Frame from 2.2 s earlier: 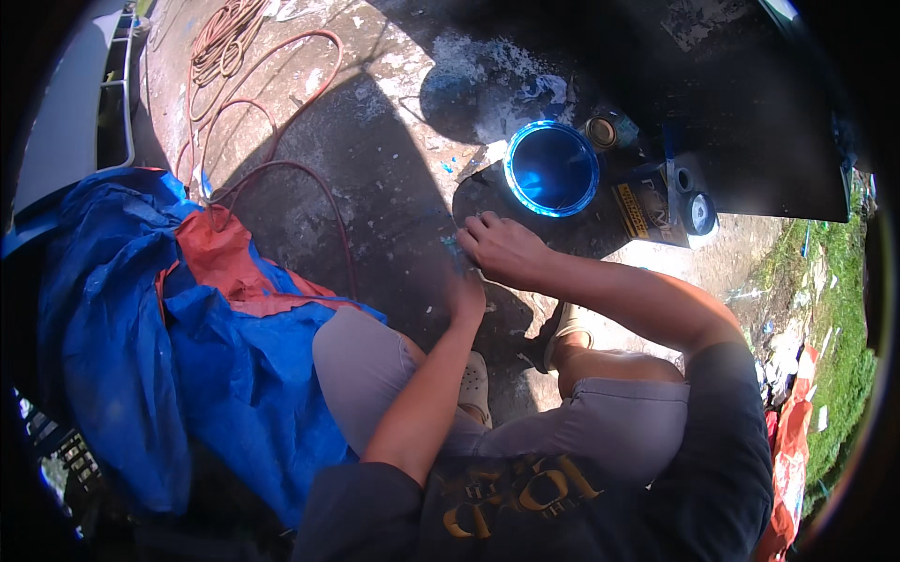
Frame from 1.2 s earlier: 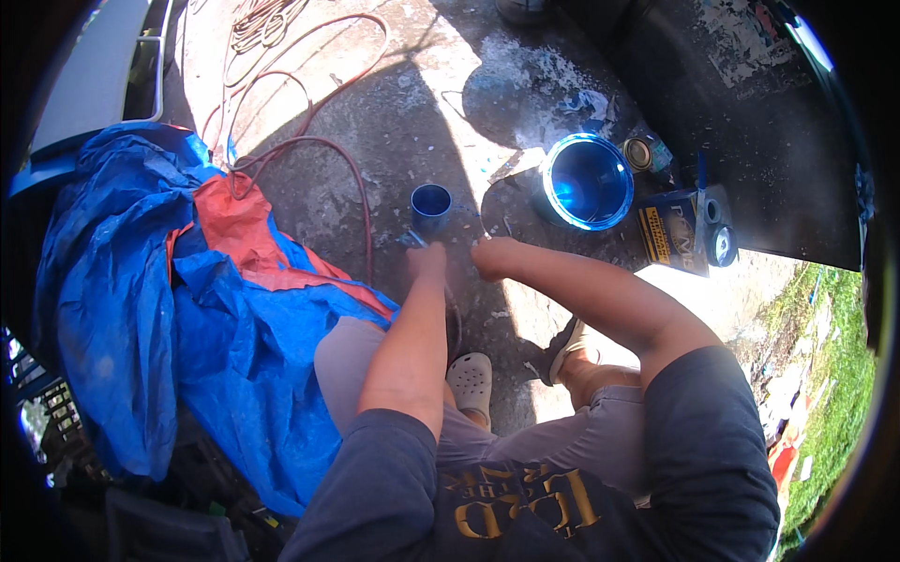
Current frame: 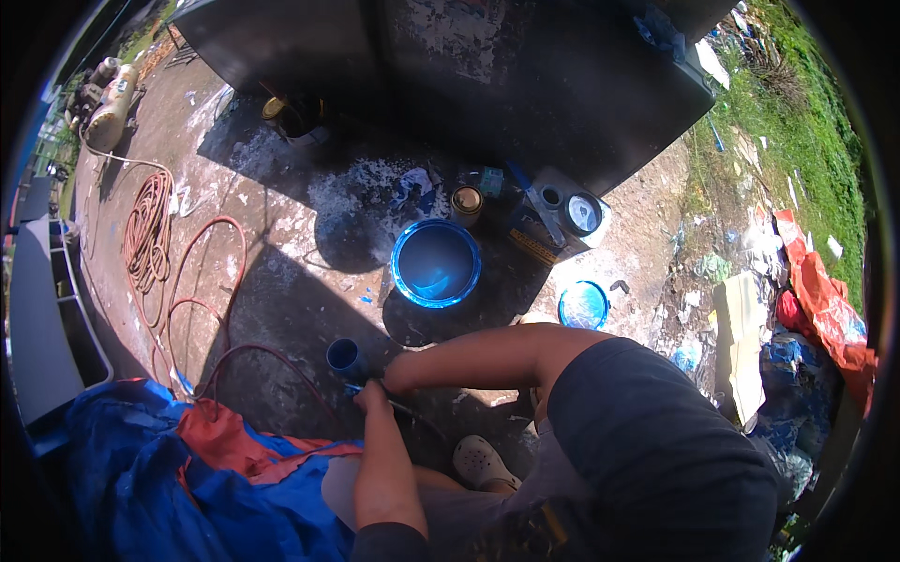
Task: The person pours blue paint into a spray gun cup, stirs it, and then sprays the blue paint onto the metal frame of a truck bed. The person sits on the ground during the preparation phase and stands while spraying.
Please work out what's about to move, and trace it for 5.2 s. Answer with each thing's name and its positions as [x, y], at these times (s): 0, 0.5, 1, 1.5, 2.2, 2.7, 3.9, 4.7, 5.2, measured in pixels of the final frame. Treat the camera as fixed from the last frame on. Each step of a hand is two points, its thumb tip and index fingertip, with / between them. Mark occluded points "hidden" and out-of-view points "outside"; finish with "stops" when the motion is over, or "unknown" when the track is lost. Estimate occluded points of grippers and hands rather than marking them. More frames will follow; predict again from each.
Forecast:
spray gun with blue cup: [346, 367] [353, 362] [351, 353] [307, 376] [309, 377] [291, 387] stops
large open can of blue paint: [435, 264] [435, 264] [435, 264] [435, 264] [435, 264] [435, 264] [435, 264] [435, 264] [424, 299]
left hand: [376, 380]/[366, 389] [380, 375]/[368, 388] [375, 390]/[366, 387] [324, 400]/[313, 405] [327, 394]/[306, 410] [291, 399]/[262, 398] [395, 331]/[379, 307] [328, 297]/[335, 292] [477, 328]/[434, 333]
right hand: [418, 392]/[409, 389] [403, 365]/[387, 341] [502, 324]/[491, 304] [553, 329]/[543, 306] [557, 309]/[551, 290] [533, 262]/[534, 263] [446, 189]/[440, 202] [502, 262]/[483, 278] [455, 230]/[430, 255]

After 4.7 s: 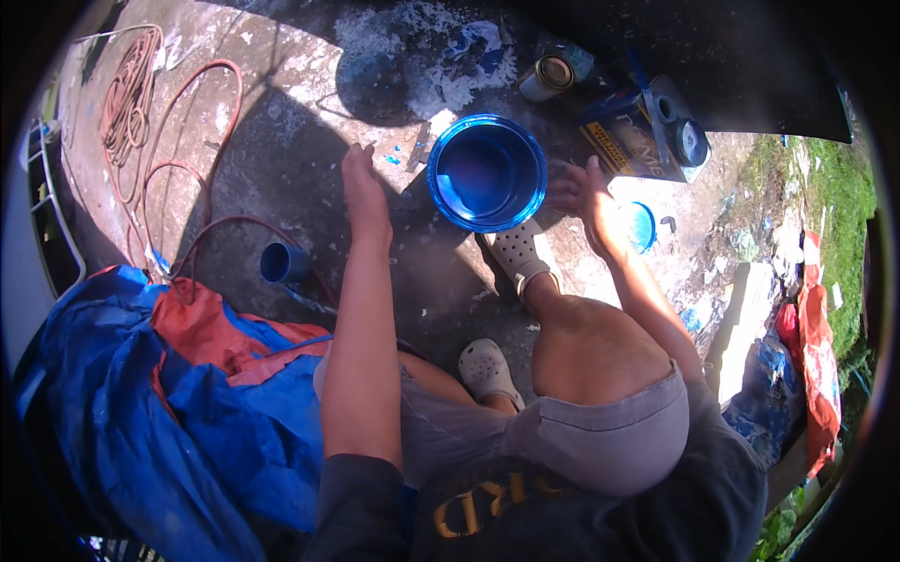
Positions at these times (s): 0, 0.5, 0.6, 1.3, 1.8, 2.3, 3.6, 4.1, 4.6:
large open can of blue paint: [487, 173] [474, 176] [445, 189] [287, 247] [235, 288] [237, 294] [244, 307] stops
left hand: [353, 149]/[359, 144] [534, 223]/[476, 214] [515, 212]/[472, 215] [390, 204]/[354, 202] [303, 217]/[306, 208] [292, 228]/[303, 212] [299, 223]/[295, 226] [298, 223]/[299, 213] [292, 225]/[298, 212]
right hand: [591, 157]/[552, 165] [543, 101]/[497, 120] [522, 104]/[482, 125] [305, 124]/[307, 128] [203, 200]/[215, 180] [207, 210]/[220, 192] [210, 216]/[220, 206] [206, 227]/[217, 208] [209, 224]/[218, 209]

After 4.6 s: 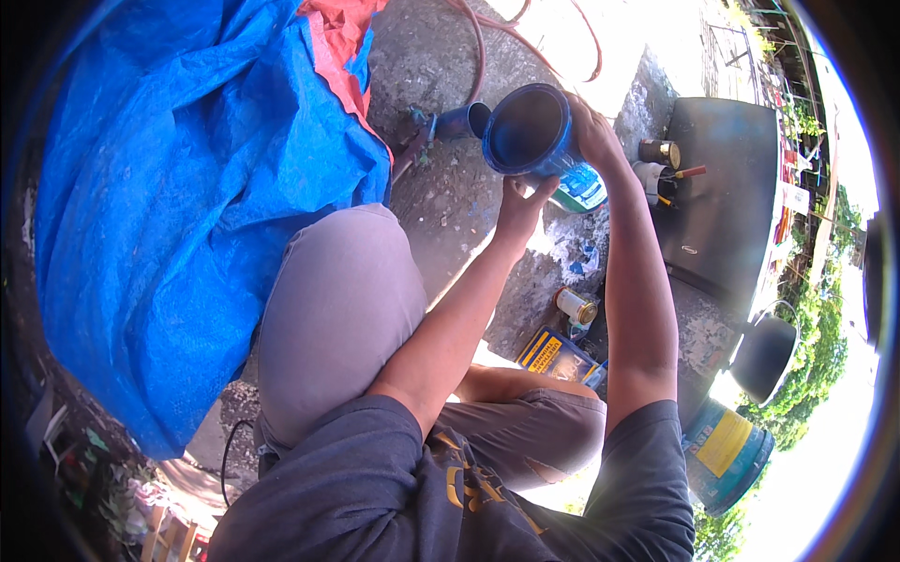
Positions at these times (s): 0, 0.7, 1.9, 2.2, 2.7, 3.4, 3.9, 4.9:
left hand: [559, 183]/[529, 160] [558, 178]/[531, 159] [556, 170]/[536, 157] stops

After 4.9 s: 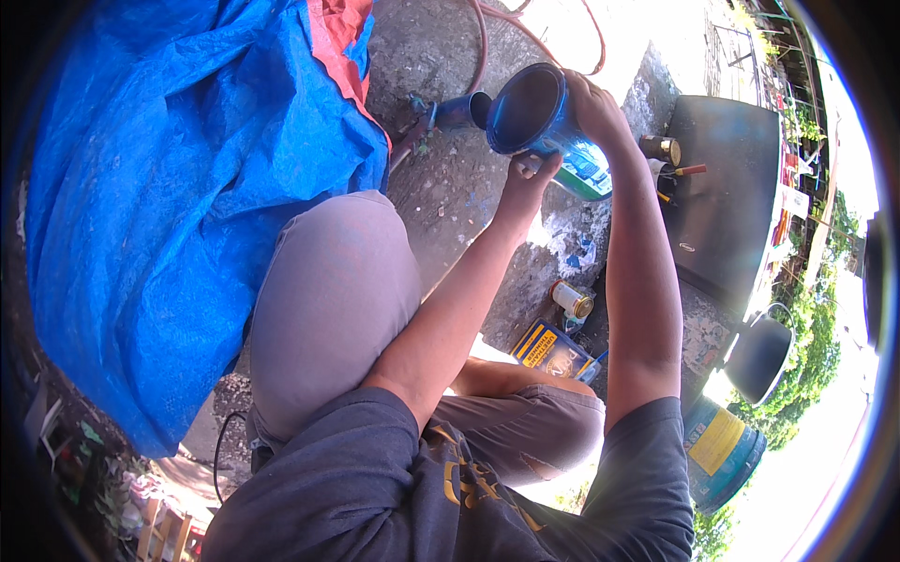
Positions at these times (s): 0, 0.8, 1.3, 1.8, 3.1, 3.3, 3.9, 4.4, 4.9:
large open can of blue paint: [546, 126] [544, 129] [547, 137] [547, 138] [546, 136] [552, 140] [572, 201] [591, 266] [596, 274]
left hand: [558, 156]/[544, 148] [560, 162]/[536, 149] [559, 172]/[527, 152] [560, 173]/[525, 153] [560, 171]/[528, 155] [564, 176]/[524, 153] [564, 247]/[526, 192] [527, 263]/[551, 227] [416, 121]/[382, 97]
right hand: [573, 80]/[567, 73] [575, 83]/[566, 75] [588, 98]/[573, 86] [584, 98]/[576, 87] [588, 94]/[579, 86] [594, 102]/[578, 93] [616, 204]/[599, 192] [593, 299]/[588, 282] [467, 362]/[464, 353]

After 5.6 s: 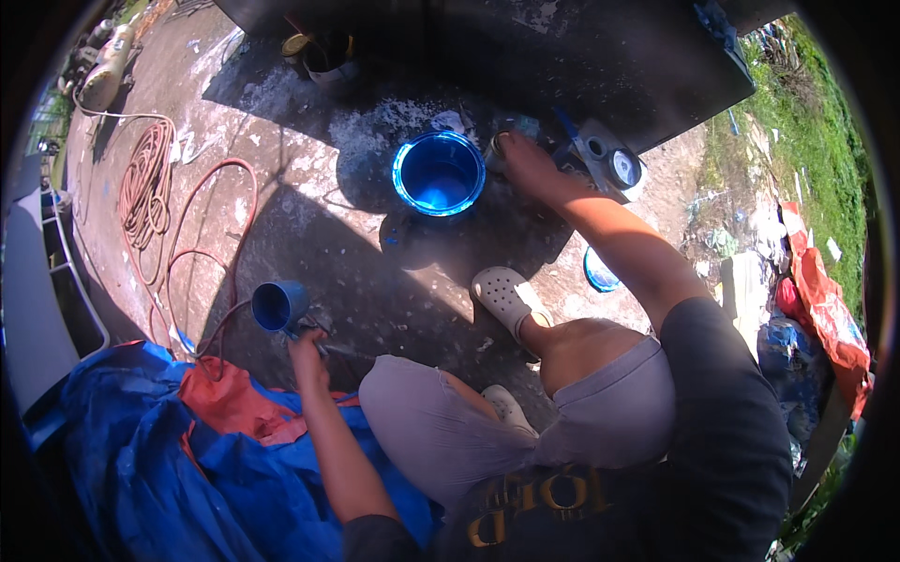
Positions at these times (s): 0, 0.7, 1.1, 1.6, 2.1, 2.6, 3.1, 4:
spray gun with blue cup: [285, 312] [382, 257] [377, 248] [364, 252] [361, 249] [363, 250] [358, 255] [396, 268]
small gold-rimmed tin: [499, 150] [508, 218] [518, 230] stops
small round tin lid: [502, 143] [511, 213] [519, 227] [519, 225] [544, 235] outside outside hidden
left hand: [318, 333]/[310, 326] [391, 291]/[383, 277] [388, 284]/[382, 278] [380, 286]/[375, 277] [380, 282]/[374, 272] [380, 282]/[374, 269] [378, 283]/[375, 273] [401, 299]/[396, 288]
right hand: [510, 171]/[504, 144] [507, 223]/[511, 197] [521, 238]/[516, 217] [523, 247]/[515, 217] [527, 253]/[543, 217] outside outside [509, 244]/[532, 206]

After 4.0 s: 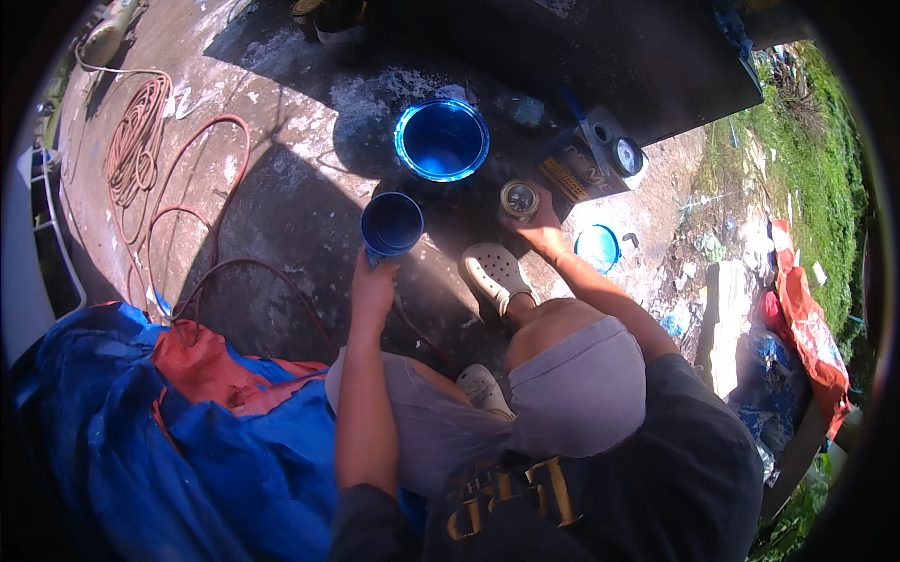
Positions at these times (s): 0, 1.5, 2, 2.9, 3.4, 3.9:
spray gun with blue cup: [390, 232] [430, 199] [435, 196] [442, 192] [410, 201] [345, 242]
small gold-rimmed tin: [519, 201] [471, 165] [468, 163] [487, 155] [542, 161] [505, 133]
left hand: [392, 263]/[387, 253] [409, 245]/[401, 233] [414, 244]/[402, 232] [417, 239]/[409, 229] [401, 243]/[397, 238] [363, 270]/[360, 260]
right hand: [506, 219]/[532, 183] [496, 186]/[428, 135] [499, 184]/[423, 139] [501, 188]/[451, 122] [534, 175]/[560, 132] [493, 143]/[523, 120]

